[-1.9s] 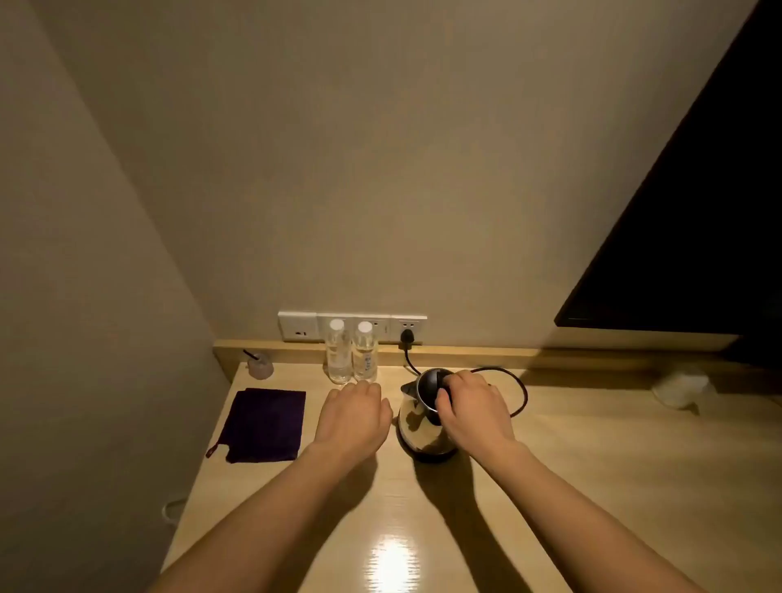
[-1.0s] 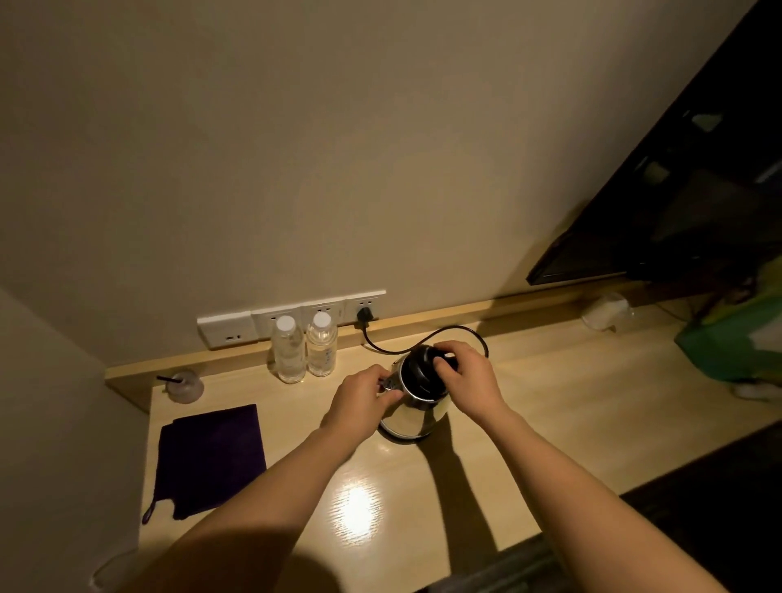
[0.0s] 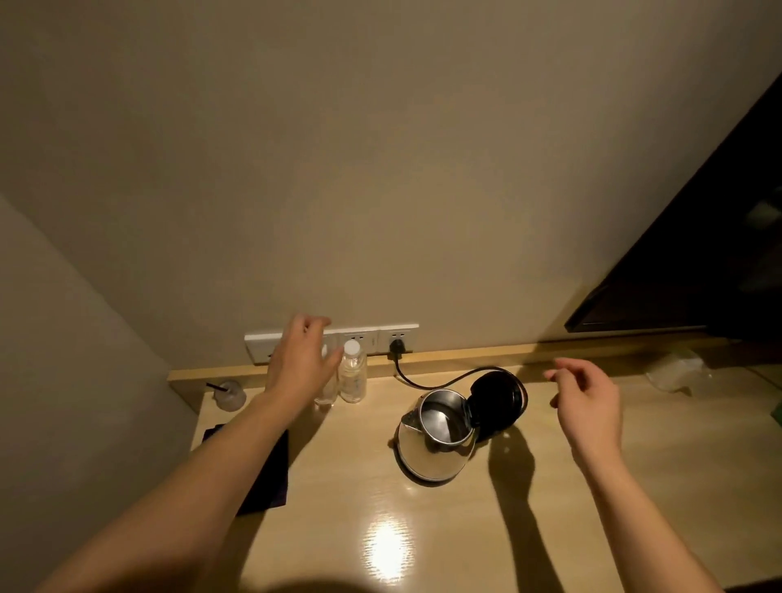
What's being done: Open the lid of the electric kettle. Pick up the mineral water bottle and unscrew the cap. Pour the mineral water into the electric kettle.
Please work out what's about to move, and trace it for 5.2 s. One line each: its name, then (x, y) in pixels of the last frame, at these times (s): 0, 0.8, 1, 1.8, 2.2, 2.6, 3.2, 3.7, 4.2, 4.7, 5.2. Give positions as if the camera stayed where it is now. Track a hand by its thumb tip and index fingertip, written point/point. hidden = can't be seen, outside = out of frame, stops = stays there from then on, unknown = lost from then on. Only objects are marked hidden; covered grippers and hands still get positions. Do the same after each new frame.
clear plastic water bottle: (325, 379) (310, 382) (304, 409) (316, 441) (319, 438) (323, 435) (339, 430) (337, 431) (353, 427) (382, 428) (386, 427)
white bottle cap: (313, 349) (305, 353) (295, 367) (305, 404) (309, 401) (315, 403) (262, 435) (259, 455) stops
left hand: (341, 346)/(329, 319) (313, 360)/(299, 352) (308, 375)/(287, 367) (312, 422)/(315, 387) (320, 413)/(298, 392) (315, 408)/(327, 385) (267, 440)/(256, 434) (272, 459)/(251, 432) (364, 447)/(351, 409) (397, 455)/(387, 415) (405, 459)/(387, 418)
right hand: (563, 372)/(554, 361) (317, 405)/(331, 357) (281, 425)/(292, 372) (288, 450)/(300, 407) (291, 449)/(306, 414) (291, 444)/(310, 400) (304, 443)/(327, 403) (301, 443)/(325, 407) (314, 446)/(341, 391) (441, 508)/(464, 475) (440, 510)/(480, 477)

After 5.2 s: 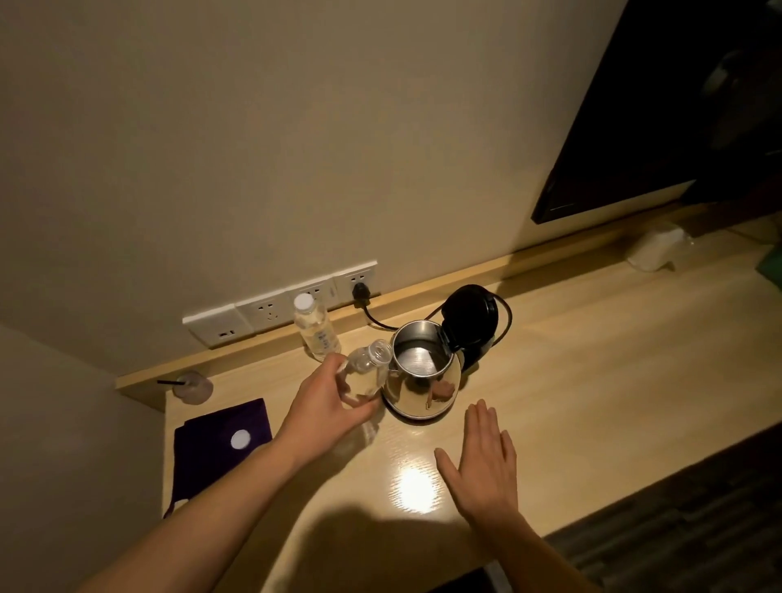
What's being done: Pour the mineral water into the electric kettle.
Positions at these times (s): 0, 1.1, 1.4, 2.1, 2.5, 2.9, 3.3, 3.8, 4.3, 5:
clear plastic water bottle: (362, 377) (348, 380) (345, 383) (338, 391) stops
left hand: (384, 404)/(357, 366) (378, 395)/(357, 358) (374, 403)/(359, 362) (371, 411)/(364, 375) (364, 414)/(359, 386) (357, 410)/(355, 383) (360, 411)/(355, 384) stops

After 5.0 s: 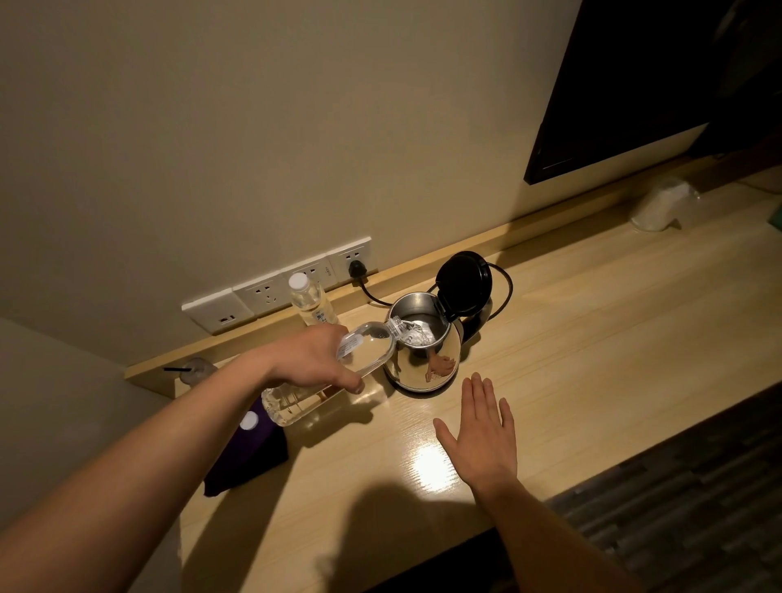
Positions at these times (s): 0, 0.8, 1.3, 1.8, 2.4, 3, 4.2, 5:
clear plastic water bottle: (331, 369) (329, 363) (329, 361) (331, 359) (330, 357) (329, 353) (326, 350) (323, 348)
left hand: (362, 387)/(354, 362) (361, 380)/(353, 359) (364, 382)/(351, 357) (365, 380)/(353, 354) (367, 379)/(352, 351) (364, 376)/(350, 345) (356, 374)/(343, 349) (354, 370)/(342, 346)

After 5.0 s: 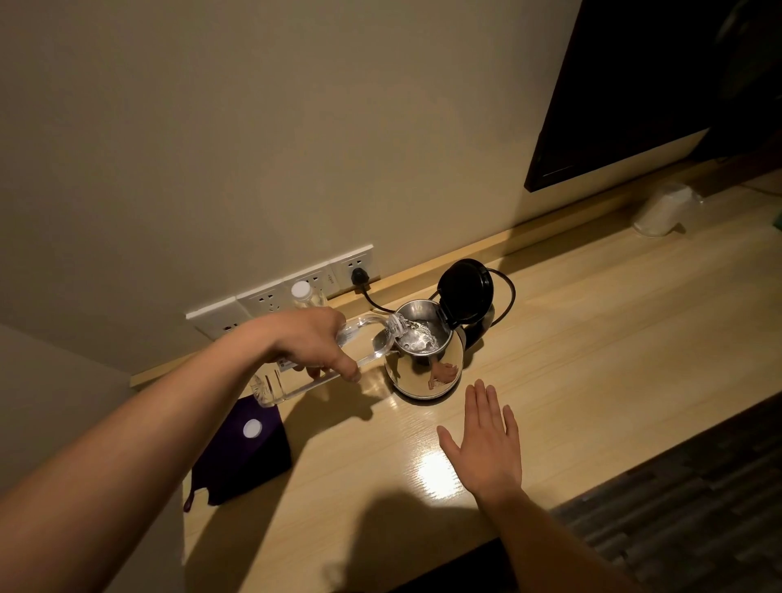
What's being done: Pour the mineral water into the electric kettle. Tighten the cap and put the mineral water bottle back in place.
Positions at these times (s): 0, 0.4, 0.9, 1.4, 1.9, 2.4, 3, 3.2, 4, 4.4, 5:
clear plastic water bottle: (325, 356) (326, 355) (325, 353) (329, 346) (344, 329) (363, 317) (368, 320) (358, 325) (316, 387) (328, 390) (316, 395)
left hand: (357, 378)/(344, 354) (356, 378)/(342, 355) (357, 377)/(339, 355) (358, 375)/(340, 352) (367, 362)/(339, 343) (371, 348)/(353, 320) (380, 350)/(371, 313) (374, 355)/(357, 335) (352, 394)/(321, 367) (349, 398)/(327, 371) (266, 429)/(244, 415)
right hand: (444, 425)/(475, 387) (444, 425)/(475, 388) (444, 425)/(475, 387) (445, 426)/(475, 388) (444, 425)/(475, 389) (445, 427)/(475, 389) (443, 425)/(474, 389) (444, 425)/(475, 389) (454, 423)/(469, 389) (319, 407)/(339, 354) (297, 401)/(314, 358)

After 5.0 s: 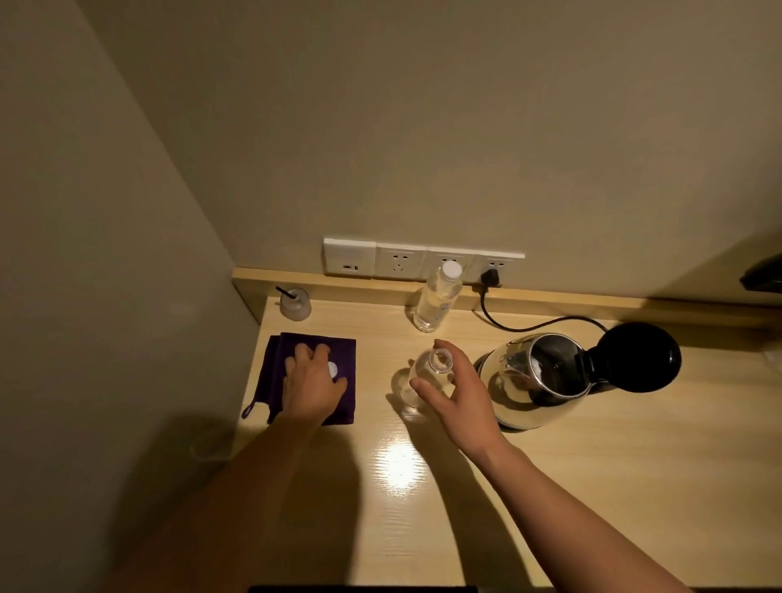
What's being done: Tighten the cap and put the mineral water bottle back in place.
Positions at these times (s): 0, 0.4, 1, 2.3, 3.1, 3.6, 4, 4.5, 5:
clear plastic water bottle: (429, 379) (426, 376) (425, 386) (426, 390) (403, 322) (399, 303) stops
white bottle cap: (331, 369) (390, 349) (442, 358) (445, 358) (409, 273) (404, 264) stops
left hand: (343, 378)/(325, 354) (406, 357)/(389, 341) (445, 371)/(454, 348) (451, 369)/(438, 354) (417, 281)/(408, 274) (414, 273)/(397, 270) (421, 270)/(398, 266) (418, 270)/(396, 262) (407, 323)/(383, 305)
right hand: (413, 377)/(435, 341) (413, 377)/(435, 341) (420, 384)/(434, 340) (418, 379)/(433, 341) (410, 347)/(429, 312) (408, 332)/(409, 313) (401, 327)/(406, 309) (401, 335)/(409, 315) (500, 353)/(504, 320)

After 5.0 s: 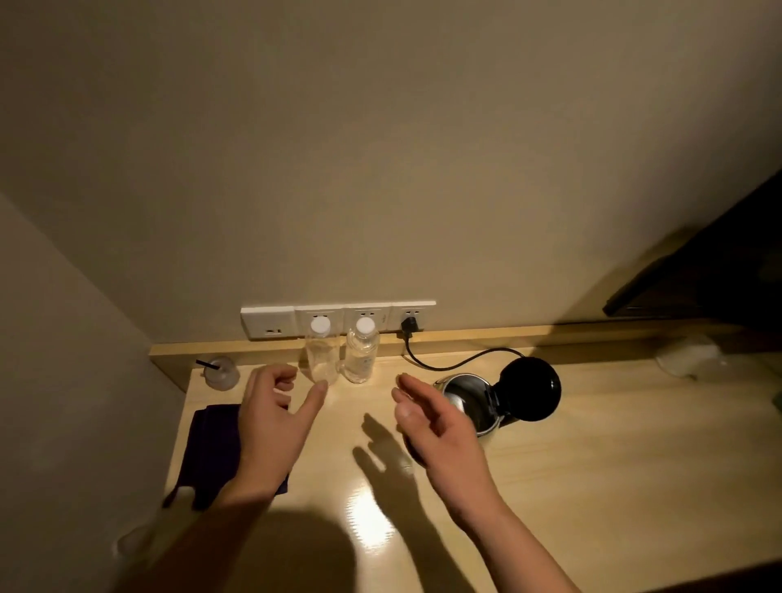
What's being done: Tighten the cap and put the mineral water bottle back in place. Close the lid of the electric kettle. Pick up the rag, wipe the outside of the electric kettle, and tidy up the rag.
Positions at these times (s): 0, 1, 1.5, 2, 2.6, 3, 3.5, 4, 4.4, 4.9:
black kettle lid: (529, 389) (472, 401) stops
purple rag: (226, 451) (226, 451) (226, 451) (226, 451) (245, 449) (234, 439) (344, 417) (425, 374) (457, 367) (425, 385)
left hand: (321, 386)/(298, 371) (454, 391)/(448, 384) (454, 389)/(442, 379) (207, 428)/(203, 441) (224, 446)/(189, 443) (217, 431)/(229, 416) (329, 395)/(349, 387) (433, 372)/(435, 382) (484, 352)/(481, 372) (431, 370)/(440, 381)
right hand: (398, 409)/(403, 375) (470, 418)/(473, 366) (466, 420)/(466, 369) (299, 421)/(304, 417) (268, 439)/(271, 447) (264, 411)/(263, 408) (370, 384)/(367, 386) (464, 438)/(467, 375) (469, 436)/(470, 374) (460, 434)/(472, 373)

